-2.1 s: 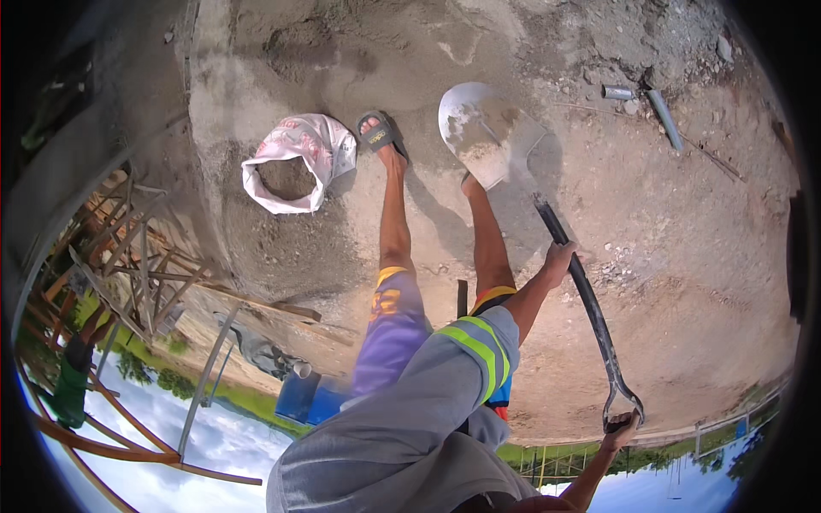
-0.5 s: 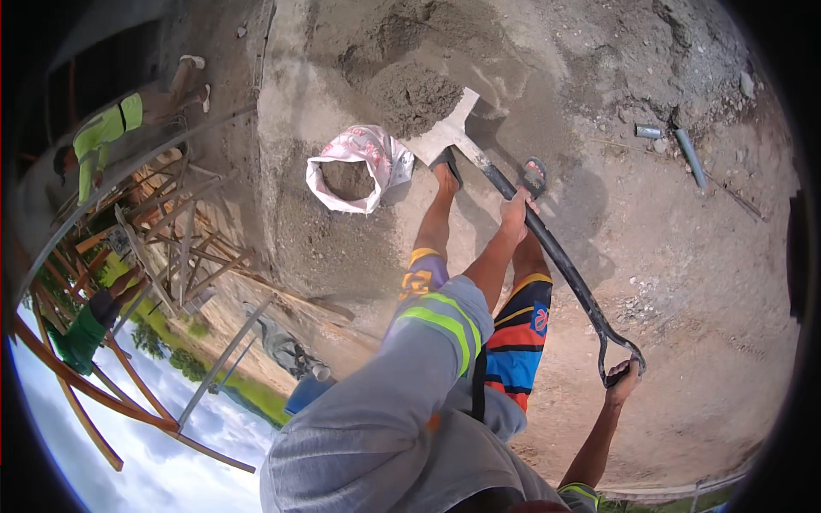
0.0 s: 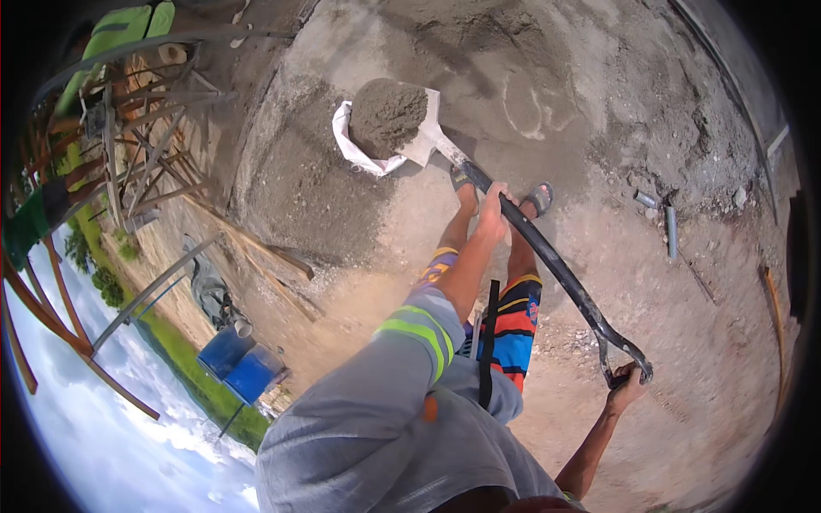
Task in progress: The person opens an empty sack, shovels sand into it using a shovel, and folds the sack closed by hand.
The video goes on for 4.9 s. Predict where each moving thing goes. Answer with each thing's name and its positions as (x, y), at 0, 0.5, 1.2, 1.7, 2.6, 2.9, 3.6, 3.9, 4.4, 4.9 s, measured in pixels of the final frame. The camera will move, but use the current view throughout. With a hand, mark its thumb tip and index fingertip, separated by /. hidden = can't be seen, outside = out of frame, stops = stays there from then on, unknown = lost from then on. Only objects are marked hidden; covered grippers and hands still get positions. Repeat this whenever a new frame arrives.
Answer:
metal shovel with black handle: (494, 195) (458, 182) (551, 126) (461, 84) (461, 84) (461, 84) (461, 84) (527, 114) (535, 122) (518, 99)
white woven sack with red print: (372, 144) (372, 144) (372, 144) (364, 136) (379, 130) (355, 127) (368, 118) (371, 125) (387, 111) (387, 111)
left hand: (502, 185)/(503, 184) (486, 166)/(487, 170) (470, 159)/(472, 159) (360, 151)/(360, 166) (354, 161)/(361, 171) (329, 166)/(339, 176) (366, 146)/(358, 143) (394, 159)/(386, 152) (445, 154)/(447, 150) (524, 125)/(523, 133)
right hand: (637, 361)/(629, 370) (592, 383)/(597, 387) (613, 291)/(605, 297) (436, 133)/(447, 131) (429, 129)/(442, 131) (410, 128)/(418, 139) (480, 144)/(482, 155) (547, 174)/(556, 168) (541, 172)/(554, 166) (530, 181)/(540, 176)

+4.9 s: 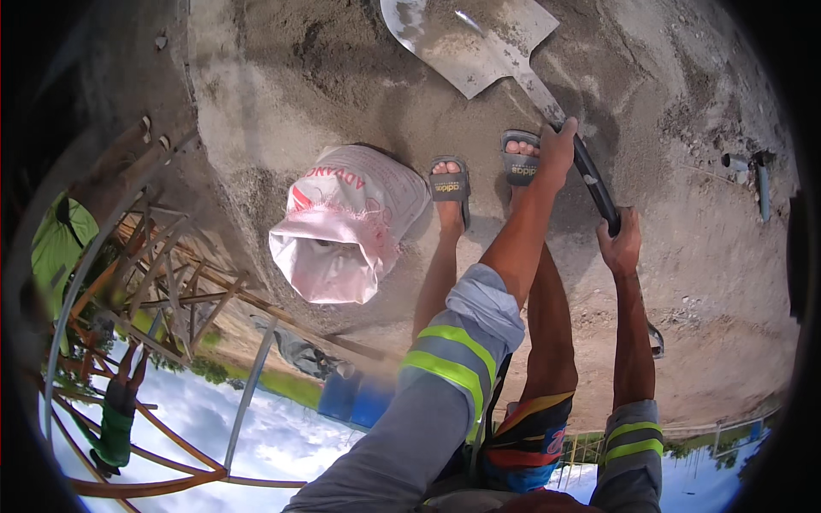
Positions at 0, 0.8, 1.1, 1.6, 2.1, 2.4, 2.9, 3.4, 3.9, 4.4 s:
metal shovel with black handle: (554, 118) (445, 187) (474, 185) (499, 257) (572, 241) (637, 194) (438, 198) (496, 128) (549, 244) (637, 315)
left hand: (567, 130)/(566, 138) (387, 149)/(392, 153) (433, 148)/(437, 154) (469, 200)/(463, 194) (512, 193)/(509, 196) (577, 147)/(553, 151) (356, 150)/(364, 153) (443, 93)/(435, 105) (499, 180)/(489, 184) (617, 284)/(609, 293)
right hand: (602, 227)/(614, 215) (545, 266)/(559, 251) (557, 302)/(570, 292) (587, 355)/(598, 351) (654, 317)/(662, 307) (658, 345)/(666, 341) (541, 269)/(555, 248) (576, 279)/(586, 267) (594, 398)/(600, 387) (608, 479)/(601, 478)

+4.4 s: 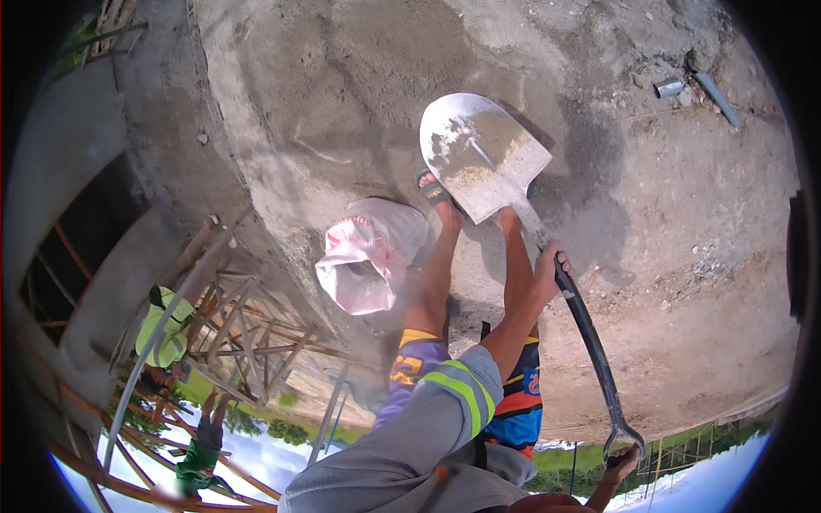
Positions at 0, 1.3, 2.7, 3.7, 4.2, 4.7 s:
metal shovel with black handle: (549, 250) (535, 248) (323, 394) (446, 117) (481, 135) (540, 225)
left hand: (557, 239)/(554, 249) (539, 232)/(540, 236) (326, 318)/(339, 309) (420, 82)/(428, 91) (454, 105)/(458, 113) (539, 201)/(546, 204)
right hand: (639, 445)/(631, 445) (711, 377)/(703, 389) unknown

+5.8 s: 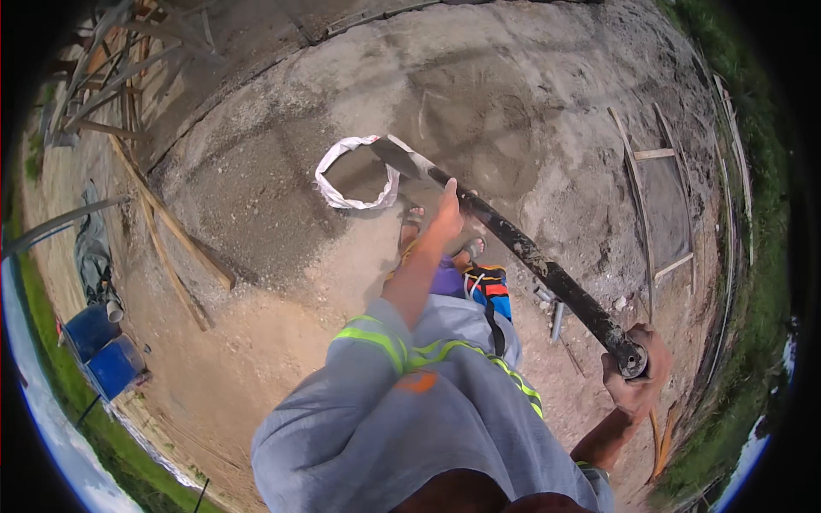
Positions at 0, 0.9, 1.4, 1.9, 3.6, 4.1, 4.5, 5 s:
metal shovel with black handle: (488, 218) (668, 278) (712, 322) (693, 330) hidden hidden hidden hidden
left hand: (448, 183)/(461, 191) (302, 278)/(301, 283) (348, 275)/(345, 274) (380, 261)/(377, 261) outside outside (334, 424)/(325, 402) (280, 278)/(285, 273)
right hand: (601, 359)/(621, 342) (669, 321)/(673, 322) (740, 396)/(740, 397) (738, 369)/(733, 377) (574, 275)/(573, 272) unknown

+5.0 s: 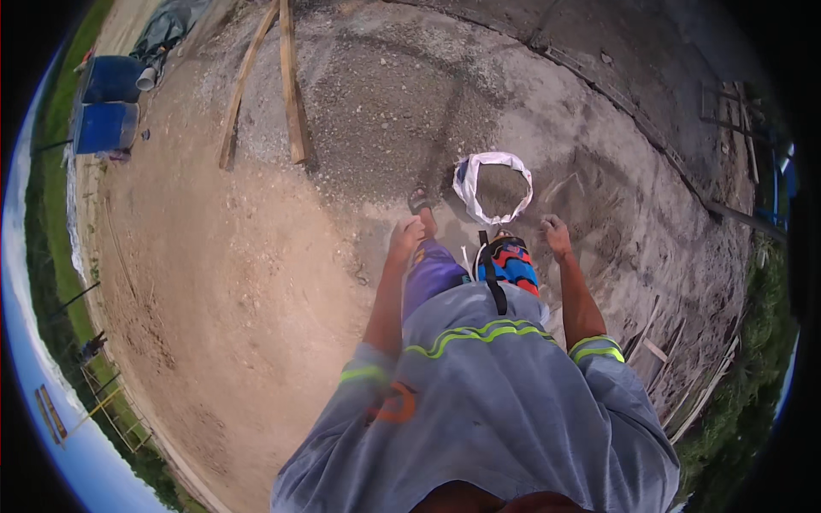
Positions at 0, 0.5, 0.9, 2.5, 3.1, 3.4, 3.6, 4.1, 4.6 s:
white woven sack with red print: (493, 187) (493, 187) (500, 194) (498, 201) (512, 200) (531, 200) (524, 192) (531, 192) (523, 191)
left hand: (417, 223)/(419, 220) (478, 247)/(471, 244) (474, 236)/(474, 239) (472, 236)/(467, 230) (518, 204)/(521, 205) (524, 192)/(528, 192) (510, 163)/(515, 162) (524, 159)/(518, 154) (504, 167)/(502, 160)
right hand: (541, 222)/(537, 219) (535, 212)/(539, 209) (523, 187)/(527, 180) (545, 207)/(540, 205) (520, 270)/(516, 265) (527, 258)/(524, 252) (521, 247)/(520, 242) (536, 237)/(537, 234) (533, 253)/(539, 252)

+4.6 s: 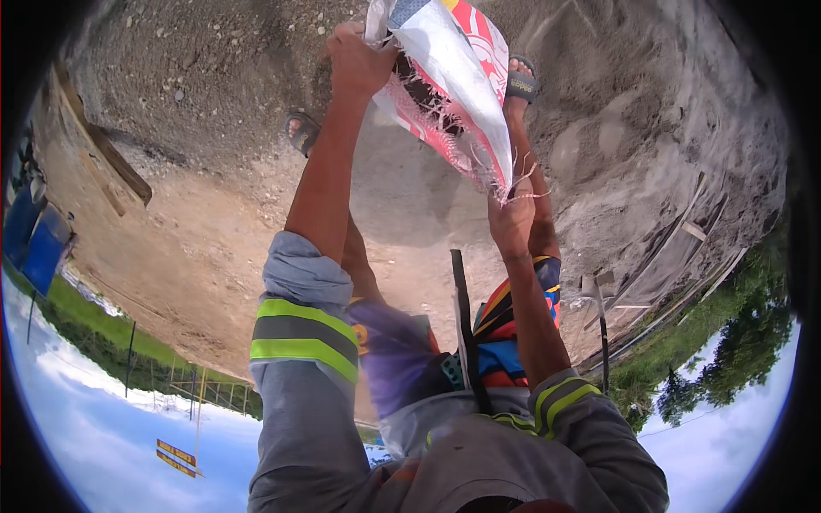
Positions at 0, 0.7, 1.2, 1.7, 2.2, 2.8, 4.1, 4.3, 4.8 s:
white woven sack with red print: (443, 87) (436, 77) (430, 87) (420, 87) (425, 81) (436, 75) (438, 74) (430, 76) (440, 72)
left hand: (386, 37)/(376, 25) (362, 67)/(351, 61) (365, 45)/(354, 38) (369, 47)/(359, 35) (434, 164)/(458, 128) (483, 158)/(502, 144) (451, 96)/(460, 101) (448, 77)/(458, 82) (459, 66)/(476, 80)
right hand: (504, 191)/(518, 185) (422, 73)/(448, 48) (441, 88)/(453, 63) (429, 142)/(435, 103) (486, 160)/(481, 140) (512, 142)/(528, 124) (467, 92)/(470, 86) (452, 114)/(453, 112) (495, 69)/(523, 74)

